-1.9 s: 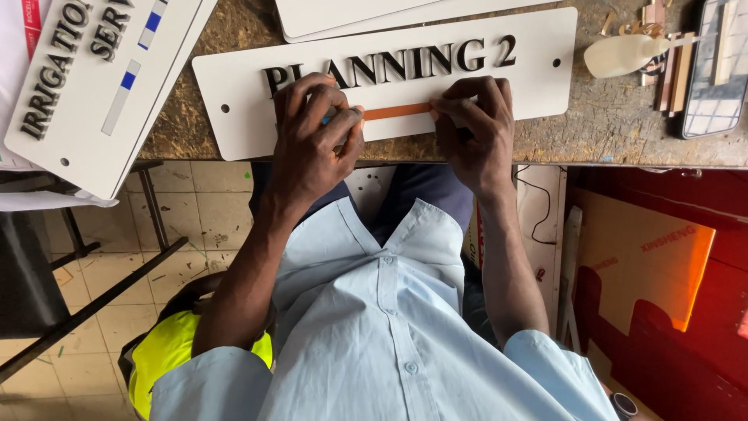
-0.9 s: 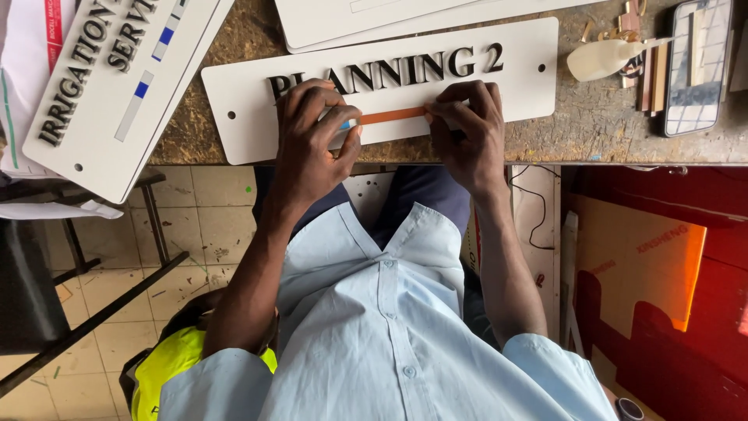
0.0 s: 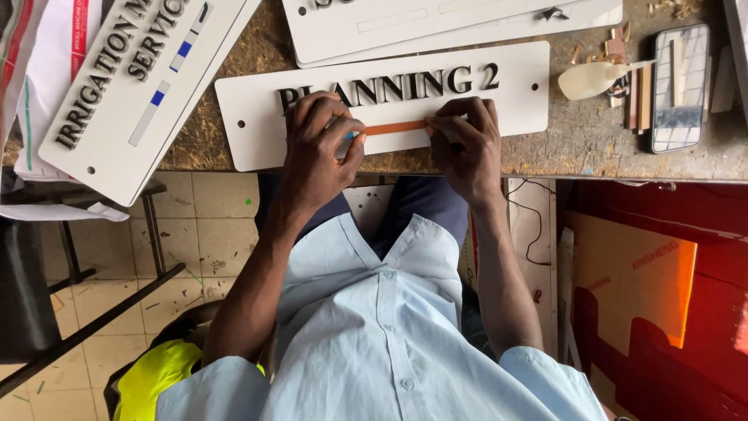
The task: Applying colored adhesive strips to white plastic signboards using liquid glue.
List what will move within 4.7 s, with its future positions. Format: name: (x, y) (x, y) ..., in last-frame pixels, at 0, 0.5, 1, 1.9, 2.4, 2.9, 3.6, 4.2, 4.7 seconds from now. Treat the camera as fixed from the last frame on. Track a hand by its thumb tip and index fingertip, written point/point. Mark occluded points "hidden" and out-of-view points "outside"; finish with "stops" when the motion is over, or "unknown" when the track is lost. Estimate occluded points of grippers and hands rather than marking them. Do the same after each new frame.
left hand: (359, 133)/(360, 133) (360, 137)/(365, 126) (333, 130)/(344, 109) (329, 119)/(340, 108) (378, 155)/(382, 148) (414, 188)/(416, 184) (400, 173)/(406, 165) (399, 169)/(408, 165) (401, 173)/(407, 171)
right hand: (433, 127)/(426, 122) (437, 122)/(429, 115) (441, 139)/(428, 129) (488, 136)/(480, 136) (441, 179)/(434, 143) (434, 187)/(423, 167) (420, 188)/(435, 152) (506, 173)/(528, 144) (435, 183)/(438, 187)

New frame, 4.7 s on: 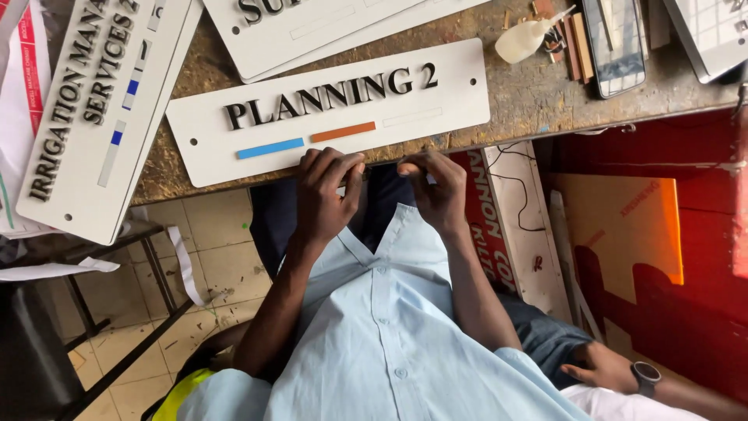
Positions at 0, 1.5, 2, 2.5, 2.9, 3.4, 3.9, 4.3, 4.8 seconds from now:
left hand: (360, 162)/(365, 159) (323, 106)/(324, 78) (423, 114)/(437, 85) (337, 107)/(345, 84) (313, 95)/(317, 79) (257, 85)/(242, 63) (290, 183)/(241, 94) (284, 191)/(250, 99) (273, 194)/(242, 105)
right hand: (394, 165)/(398, 168) (516, 107)/(518, 103) (566, 84)/(579, 71) (559, 77)/(561, 77) (525, 92)/(527, 87) (397, 114)/(405, 71) (361, 167)/(361, 71) (357, 170)/(358, 76) (360, 170)/(378, 80)

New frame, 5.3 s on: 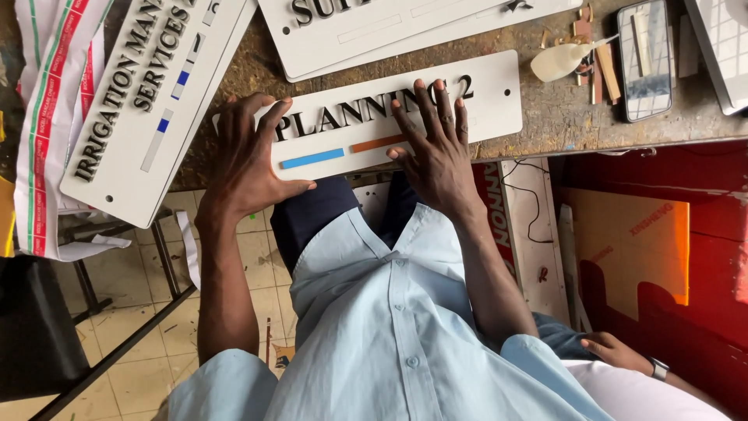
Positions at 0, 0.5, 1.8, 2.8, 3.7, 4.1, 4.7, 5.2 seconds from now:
right hand: (385, 153)/(391, 102) (434, 105)/(444, 106) (387, 160)/(407, 105) (415, 138)/(435, 84) (439, 141)/(463, 95) (432, 143)/(445, 99) (445, 117)/(471, 68) (447, 137)/(473, 90)

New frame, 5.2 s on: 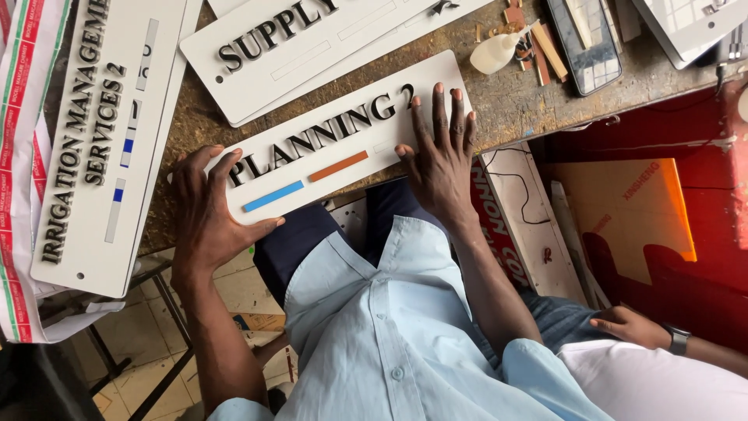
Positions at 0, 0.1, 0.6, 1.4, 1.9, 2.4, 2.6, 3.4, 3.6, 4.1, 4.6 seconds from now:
white PLANNING 2 signboard: (323, 143) (323, 142) (327, 143) (325, 142) (326, 142) (323, 142) (320, 145) (317, 155) (314, 153) (345, 115) (396, 4)
left hand: (280, 219)/(240, 153) (280, 219)/(239, 154) (282, 219)/(240, 154) (281, 217)/(237, 150) (287, 219)/(234, 148) (281, 217)/(231, 145) (277, 215)/(226, 141) (268, 225)/(219, 143) (260, 241)/(193, 163) (270, 221)/(192, 130) (273, 74)/outside
right hand: (399, 149)/(416, 98) (405, 145)/(427, 94) (389, 157)/(387, 149) (316, 186)/(320, 131) (291, 193)/(282, 131) (272, 204)/(261, 152) (258, 220)/(242, 170) (338, 213)/(327, 197) (381, 201)/(373, 195) (399, 148)/(385, 159) (472, 67)/(447, 69)

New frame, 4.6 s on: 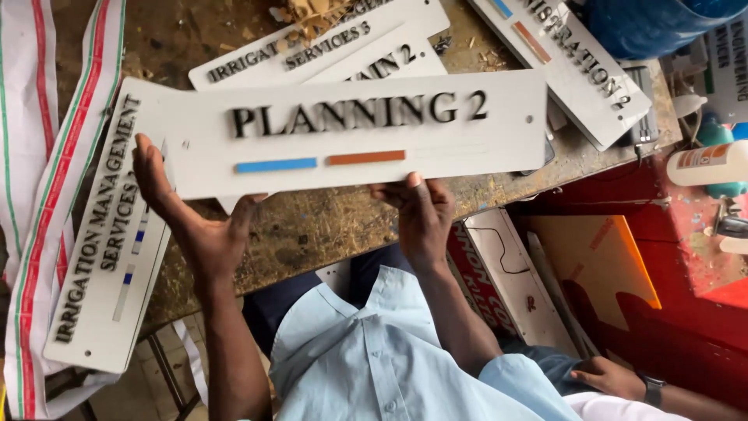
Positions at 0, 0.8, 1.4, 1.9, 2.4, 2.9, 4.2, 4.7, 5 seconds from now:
white PLANNING 2 signboard: (356, 132) (567, 27) (575, 21) (526, 123) stops
white SUPPLY CHAIN 2 signboard: (368, 64) (368, 64) (368, 64) (368, 64) (316, 124) (281, 134) (248, 250) (264, 235) (276, 217)
left hand: (258, 198)/(153, 152) (401, 144)/(389, 118) (408, 146)/(404, 125) (368, 182)/(364, 160) (310, 179)/(272, 113) (294, 195)/(249, 116) (246, 303)/(184, 259) (271, 271)/(210, 218) (351, 248)/(351, 224)
right hand: (415, 181)/(397, 182) (545, 86)/(535, 101) (544, 80)/(532, 68) (555, 101)/(538, 74) (451, 174)/(467, 161) (371, 188)/(370, 180) (400, 170)/(412, 140) (379, 199)/(365, 204) (398, 202)/(372, 191)

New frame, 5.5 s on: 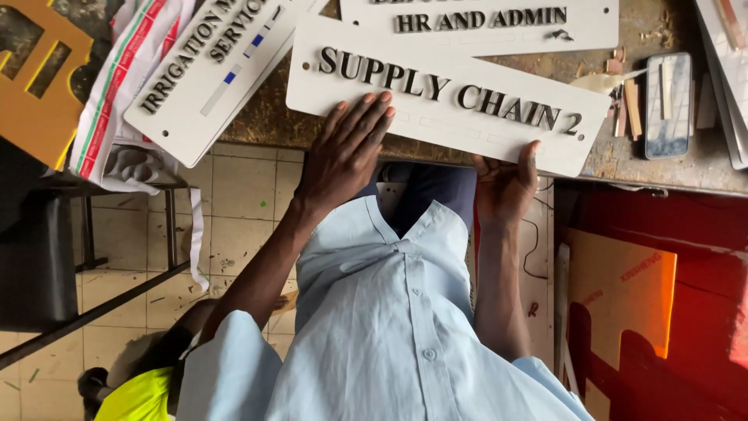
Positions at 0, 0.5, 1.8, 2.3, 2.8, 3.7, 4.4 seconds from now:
white SUPPLY CHAIN 2 signboard: (446, 96) (458, 97) (433, 112) stops
cream paper-backed strip: (666, 90) (666, 90) (666, 90) (666, 90) (666, 90) (666, 90) (678, 99)
left hand: (378, 140)/(397, 110) (303, 119)/(285, 90) (292, 128)/(295, 118) (277, 128)/(294, 101) (591, 224)/(634, 167) (625, 150)/(641, 142) (667, 128)/(678, 112)
right hand: (536, 150)/(511, 138) (548, 144)/(529, 140) (487, 149)/(463, 171) (474, 159)/(451, 179) (563, 183)/(587, 155) (667, 131)/(701, 118) (695, 115)/(696, 118)

